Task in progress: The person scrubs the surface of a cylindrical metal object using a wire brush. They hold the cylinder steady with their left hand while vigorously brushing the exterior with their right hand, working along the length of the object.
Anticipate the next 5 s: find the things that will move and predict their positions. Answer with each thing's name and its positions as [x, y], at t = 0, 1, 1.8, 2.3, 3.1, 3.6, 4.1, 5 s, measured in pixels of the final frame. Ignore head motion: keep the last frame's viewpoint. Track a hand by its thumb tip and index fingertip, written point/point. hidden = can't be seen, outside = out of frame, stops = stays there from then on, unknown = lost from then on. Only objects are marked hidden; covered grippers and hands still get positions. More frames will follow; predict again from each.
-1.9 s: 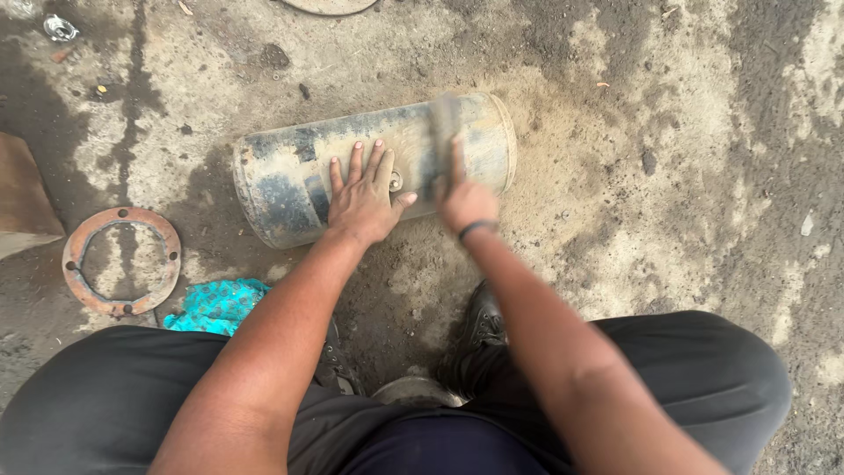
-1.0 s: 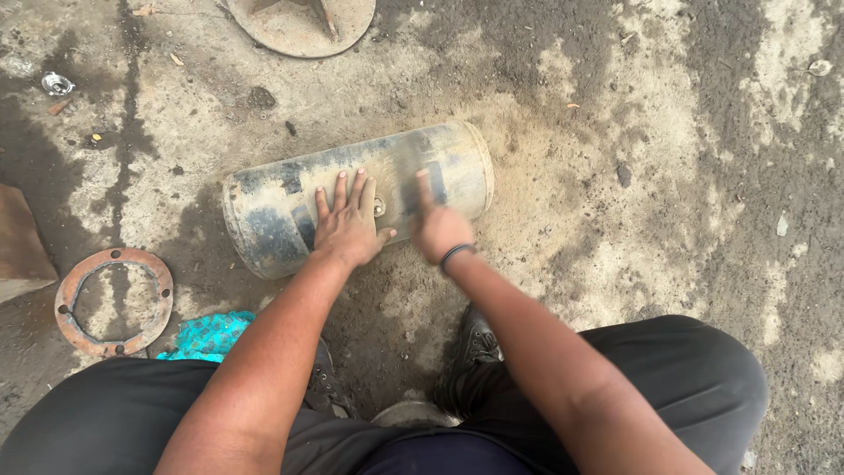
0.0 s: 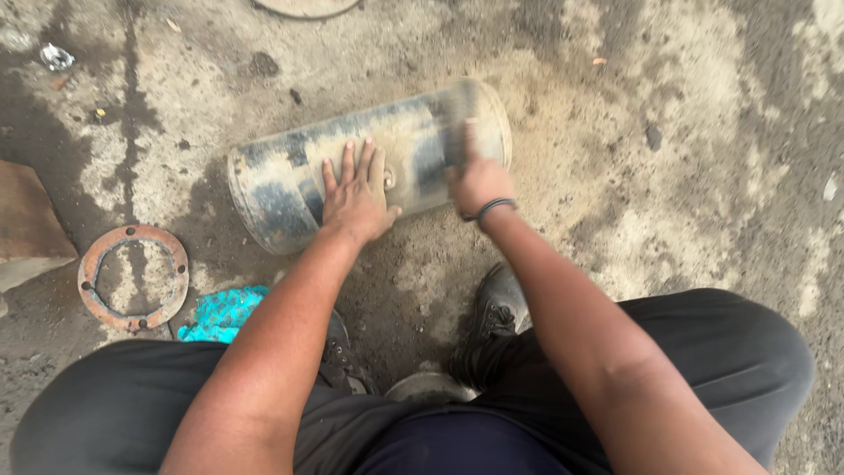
wire brush: [466, 121] [463, 119] [471, 111] [467, 107] [409, 134] [399, 127] [396, 122] [471, 110]
left hand: [397, 211]/[376, 146] [395, 216]/[375, 152] [394, 212]/[368, 148] [391, 210]/[367, 149] [386, 213]/[370, 150] [380, 213]/[371, 152] [373, 209]/[369, 150] [390, 214]/[366, 149]
right hand: [453, 172]/[475, 129] [458, 159]/[470, 163] [466, 147]/[483, 162] [459, 160]/[481, 148] [431, 174]/[429, 147] [420, 155]/[426, 152] [415, 157]/[424, 139] [469, 143]/[480, 103]

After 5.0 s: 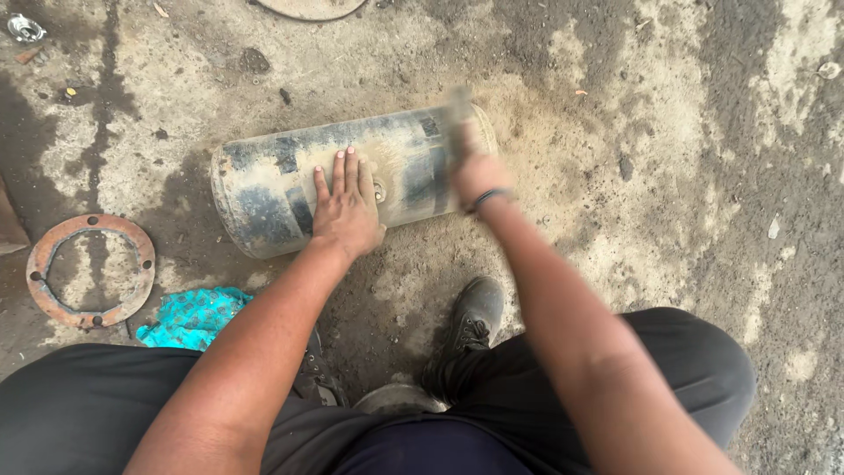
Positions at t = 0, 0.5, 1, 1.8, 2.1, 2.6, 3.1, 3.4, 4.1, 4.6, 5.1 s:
wire brush: [463, 127] [464, 125] [480, 116] [446, 139] [443, 144] [431, 138] [435, 130] [493, 115] [457, 145] [467, 139] [498, 135]
left hand: [379, 224]/[358, 158] [382, 222]/[359, 154] [385, 218]/[360, 150] [384, 220]/[360, 150] [383, 218]/[360, 148] [384, 217]/[359, 147] [380, 217]/[360, 144] [381, 218]/[359, 144] [383, 211]/[361, 139] [383, 208]/[358, 135] [392, 171]/[358, 131]
right hand: [460, 159]/[472, 121] [454, 163]/[472, 136] [463, 157]/[487, 118] [435, 174]/[452, 161] [430, 190]/[450, 143] [422, 185]/[438, 143] [423, 171]/[437, 153] [477, 159]/[504, 116] [437, 187]/[462, 149] [444, 178]/[471, 138] [467, 168]/[505, 137]

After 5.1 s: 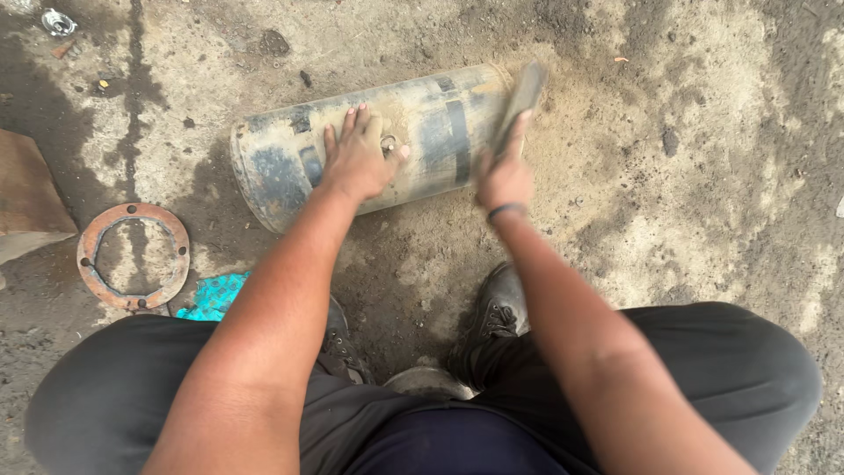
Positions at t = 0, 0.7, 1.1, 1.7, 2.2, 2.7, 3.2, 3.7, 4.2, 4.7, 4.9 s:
dusty metal cylinder tank: [376, 145] [373, 133] [373, 130] [367, 131] [366, 130] [368, 129] [364, 130] [371, 162] [356, 128] [354, 117] [345, 136]
wire brush: [520, 111] [429, 179] [475, 68] [456, 81] [494, 72] [495, 77] [492, 151] [538, 147] [480, 146] [479, 159] [468, 160]
left hand: [408, 150]/[373, 109] [386, 109]/[359, 89] [382, 99]/[363, 86] [381, 92]/[360, 81] [380, 82]/[359, 72] [379, 80]/[358, 73] [394, 96]/[371, 87] [413, 161]/[388, 120] [406, 152]/[396, 84] [403, 154]/[384, 98] [408, 171]/[408, 82]
right hand: [487, 147]/[527, 112] [421, 218]/[443, 177] [451, 115]/[486, 78] [438, 130]/[469, 91] [472, 115]/[508, 76] [476, 114]/[510, 72] [473, 184]/[506, 152] [502, 177]/[549, 151] [469, 185]/[493, 138] [470, 200]/[496, 162] [462, 202]/[485, 164]

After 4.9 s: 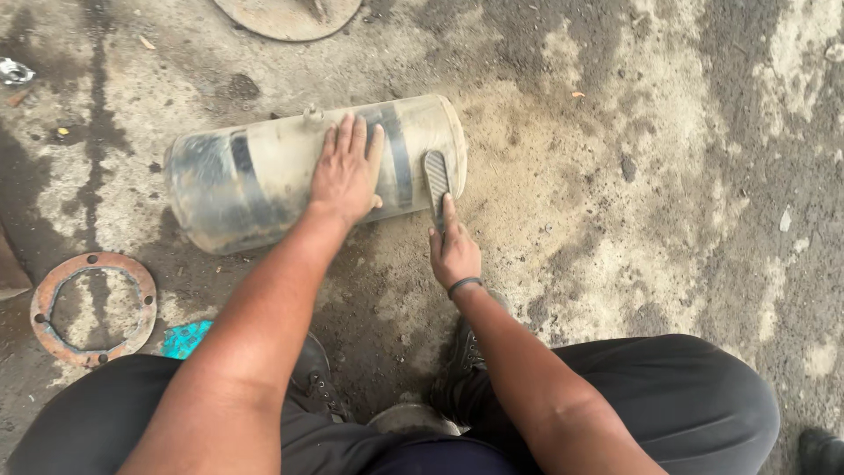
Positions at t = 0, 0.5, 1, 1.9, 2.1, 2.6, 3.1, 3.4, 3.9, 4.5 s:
wire brush: [438, 190] [442, 111] [420, 127] [424, 219] [418, 128] [422, 190] [430, 221] [418, 104] [425, 115] [419, 106]
right hand: [433, 230]/[453, 193] [432, 151]/[456, 113] [413, 175]/[432, 139] [413, 247]/[430, 206] [411, 177]/[432, 139] [411, 223]/[435, 186] [415, 246]/[438, 206] [412, 144]/[427, 97] [417, 159]/[439, 120] [417, 150]/[432, 109]

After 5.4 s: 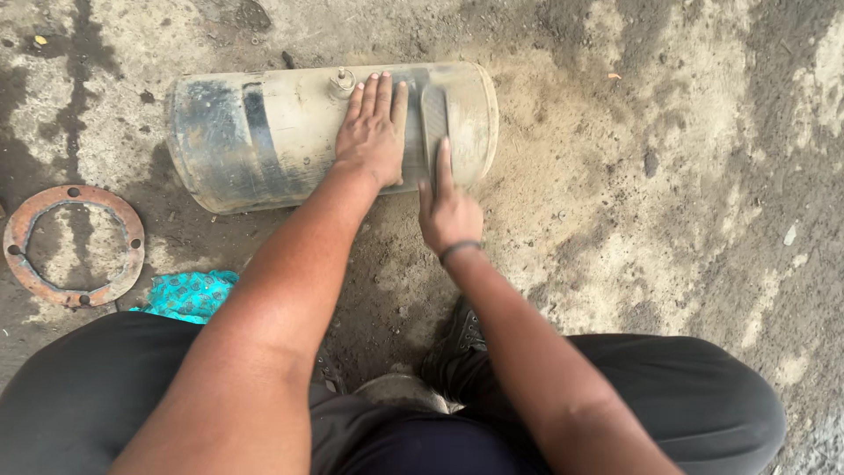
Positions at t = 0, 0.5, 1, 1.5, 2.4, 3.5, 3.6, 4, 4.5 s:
wire brush: [437, 136] [471, 108] [473, 73] [460, 67] [441, 191] [451, 118] [445, 183] [446, 67] [449, 63]
left hand: [389, 186]/[398, 82] [391, 188]/[396, 85] [384, 178]/[400, 81] [386, 180]/[404, 90] [382, 175]/[405, 87] [374, 167]/[403, 88] [376, 165]/[404, 86] [363, 157]/[410, 86] [387, 147]/[409, 88]
right hand: [425, 177]/[450, 131] [447, 149]/[484, 110] [452, 111]/[487, 68] [443, 106]/[476, 61] [423, 212]/[456, 173] [432, 166]/[465, 124] [428, 208]/[458, 167] [433, 111]/[458, 60] [434, 94]/[460, 44]

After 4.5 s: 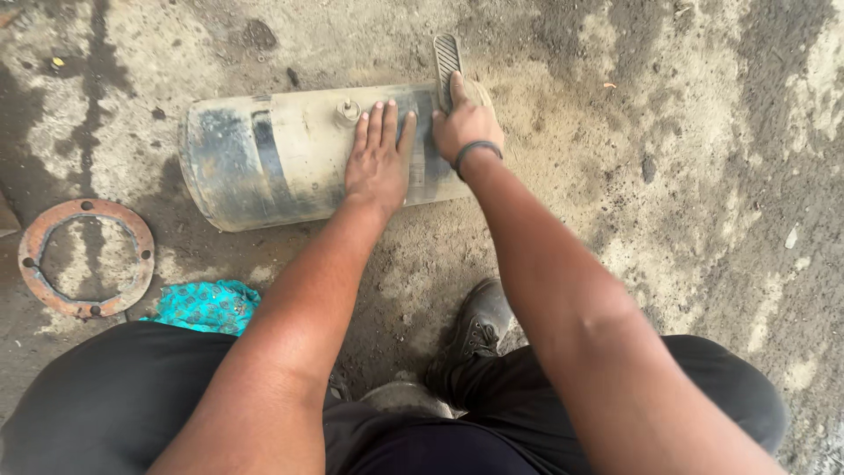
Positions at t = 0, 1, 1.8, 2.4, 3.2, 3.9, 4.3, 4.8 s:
wire brush: [450, 75] [458, 170] [475, 81] [474, 76] [488, 141] [478, 194] [480, 93] [478, 74]
left hand: [390, 157]/[411, 100] [375, 160]/[408, 91] [371, 165]/[405, 96] [390, 187]/[406, 101] [396, 169]/[407, 99] stops
right hand: [435, 106]/[460, 57] [441, 202]/[471, 170] [466, 127]/[493, 88] [464, 117]/[493, 73] [468, 182]/[497, 147] [459, 212]/[490, 177] [460, 142]/[493, 102] [463, 118]/[491, 76]

